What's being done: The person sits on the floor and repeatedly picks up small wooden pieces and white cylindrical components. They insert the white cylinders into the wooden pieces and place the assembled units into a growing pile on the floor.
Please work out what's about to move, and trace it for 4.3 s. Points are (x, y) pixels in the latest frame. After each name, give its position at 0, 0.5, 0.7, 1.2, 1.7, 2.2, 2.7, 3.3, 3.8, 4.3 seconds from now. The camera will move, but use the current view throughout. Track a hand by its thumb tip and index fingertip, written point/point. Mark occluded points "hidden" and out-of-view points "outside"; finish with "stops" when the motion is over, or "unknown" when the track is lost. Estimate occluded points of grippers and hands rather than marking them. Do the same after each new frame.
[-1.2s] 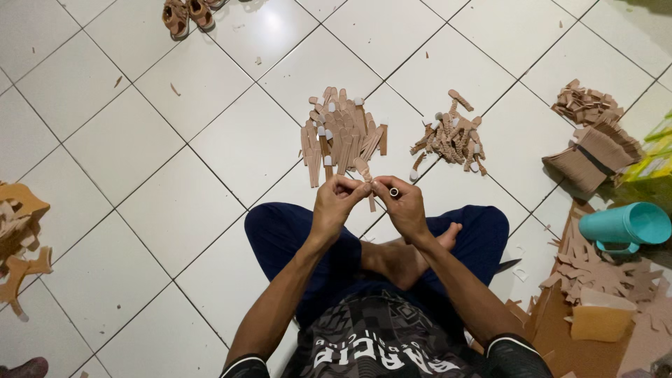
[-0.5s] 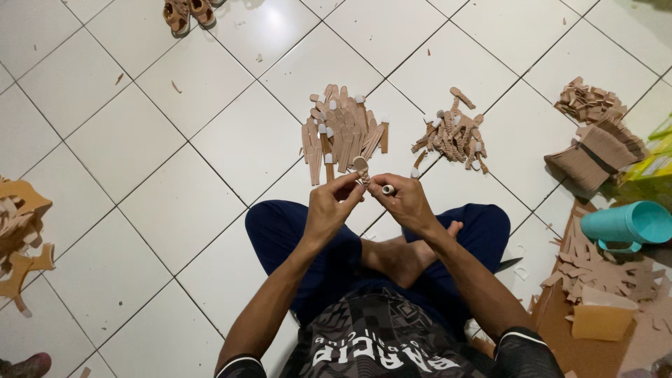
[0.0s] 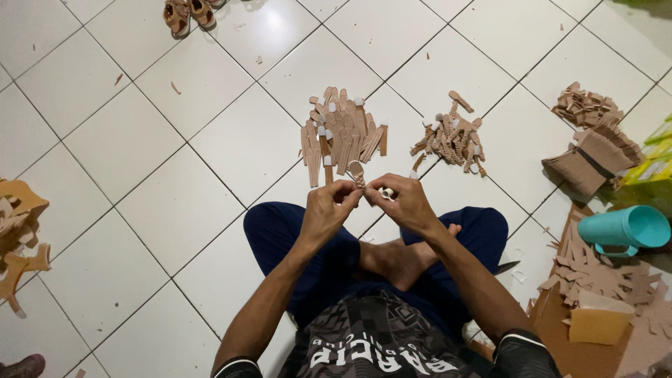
tan braided strap with rounded tab: (359, 181) (359, 177) (359, 177) (369, 188) (360, 177) (367, 176) (379, 170) (370, 166) (364, 169) (368, 171)
small white cylindrical tool: (387, 193) (386, 184) (391, 186) (398, 189) (385, 199) (395, 187) (404, 187) stops
left hand: (359, 192)/(358, 188) (359, 187)/(355, 182) (362, 186)/(363, 183) (363, 199)/(364, 197) (359, 187)/(358, 185) (363, 182)/(361, 182) (376, 184)/(378, 186) (367, 179)/(372, 173) (364, 178)/(367, 172) (371, 186)/(370, 180)
right hand: (368, 192)/(367, 190) (365, 184)/(361, 190) (367, 182)/(365, 182) (369, 183)/(366, 184) (368, 188)/(368, 183) (374, 185)/(373, 180) (383, 179)/(381, 178) (378, 182)/(376, 177) (371, 179)/(368, 174) (376, 182)/(374, 179)

